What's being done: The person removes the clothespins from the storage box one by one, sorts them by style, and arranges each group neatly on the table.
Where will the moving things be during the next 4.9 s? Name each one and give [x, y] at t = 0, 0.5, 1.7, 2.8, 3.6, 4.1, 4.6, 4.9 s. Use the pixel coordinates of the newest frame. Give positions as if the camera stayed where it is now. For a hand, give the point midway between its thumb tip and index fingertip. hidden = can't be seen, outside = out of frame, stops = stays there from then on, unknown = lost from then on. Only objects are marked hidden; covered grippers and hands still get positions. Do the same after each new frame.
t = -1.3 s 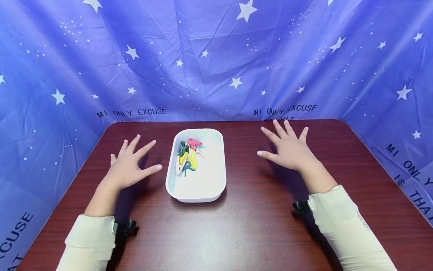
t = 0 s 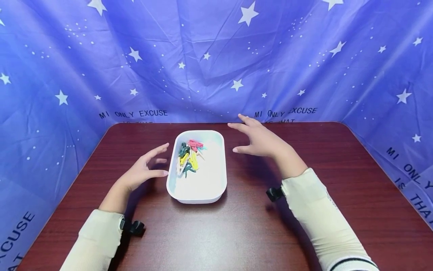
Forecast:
pink clothespin: [196, 143] [196, 143] [196, 143] [194, 144] [190, 143] [193, 135] [201, 127] [208, 128]
right hand: [234, 138] [224, 136] [203, 136] [194, 146] [195, 143] [196, 136] [206, 128] [213, 129]

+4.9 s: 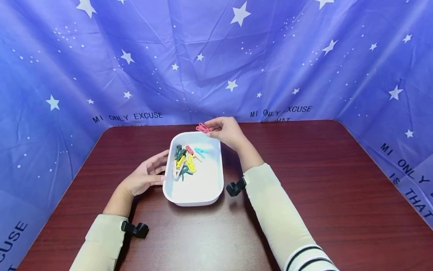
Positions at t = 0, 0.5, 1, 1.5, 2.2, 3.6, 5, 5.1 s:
pink clothespin: [204, 129] [213, 130] [227, 132] [238, 140] [242, 148] stops
right hand: [208, 130] [218, 132] [231, 134] [242, 142] [245, 150] [233, 130] [195, 130] [193, 132]

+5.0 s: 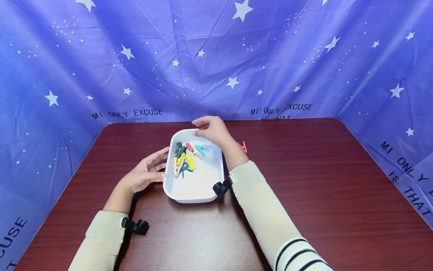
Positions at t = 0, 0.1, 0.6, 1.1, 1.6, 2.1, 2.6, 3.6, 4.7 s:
pink clothespin: [190, 147] [190, 147] [190, 147] [190, 147] [189, 146] [189, 145] [186, 142] [183, 146] [182, 136]
right hand: [196, 128] [194, 129] [192, 138] [191, 146] [191, 147] [193, 148] [194, 143] [189, 148] [189, 139]

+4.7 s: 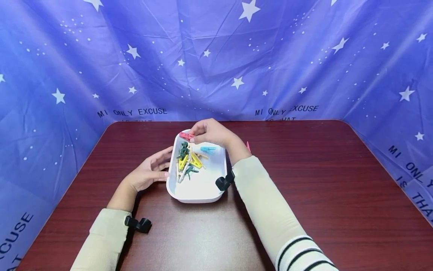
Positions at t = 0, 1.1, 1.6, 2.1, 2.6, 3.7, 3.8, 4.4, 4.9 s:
pink clothespin: [187, 136] [230, 135] [250, 139] [262, 143] [260, 147] stops
right hand: [193, 139] [231, 138] [251, 141] [263, 146] [262, 150] [262, 151] [262, 151] [260, 143] [247, 141]

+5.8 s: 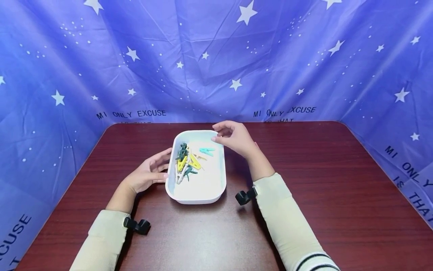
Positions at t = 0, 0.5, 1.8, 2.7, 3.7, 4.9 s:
light blue clothespin: [206, 151] [206, 151] [206, 151] [201, 155] [197, 152] [220, 139]
right hand: [216, 134] [203, 132] [198, 146] [202, 155] [199, 148] [224, 136]

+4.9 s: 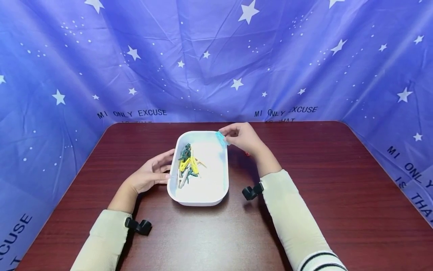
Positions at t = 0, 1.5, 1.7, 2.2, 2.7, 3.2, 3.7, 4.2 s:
light blue clothespin: [221, 139] [270, 142] [274, 143] [271, 147] [269, 148] [269, 148] [269, 148] hidden
right hand: [225, 135] [277, 139] [280, 140] [278, 145] [275, 146] [275, 150] [275, 147] [265, 142]

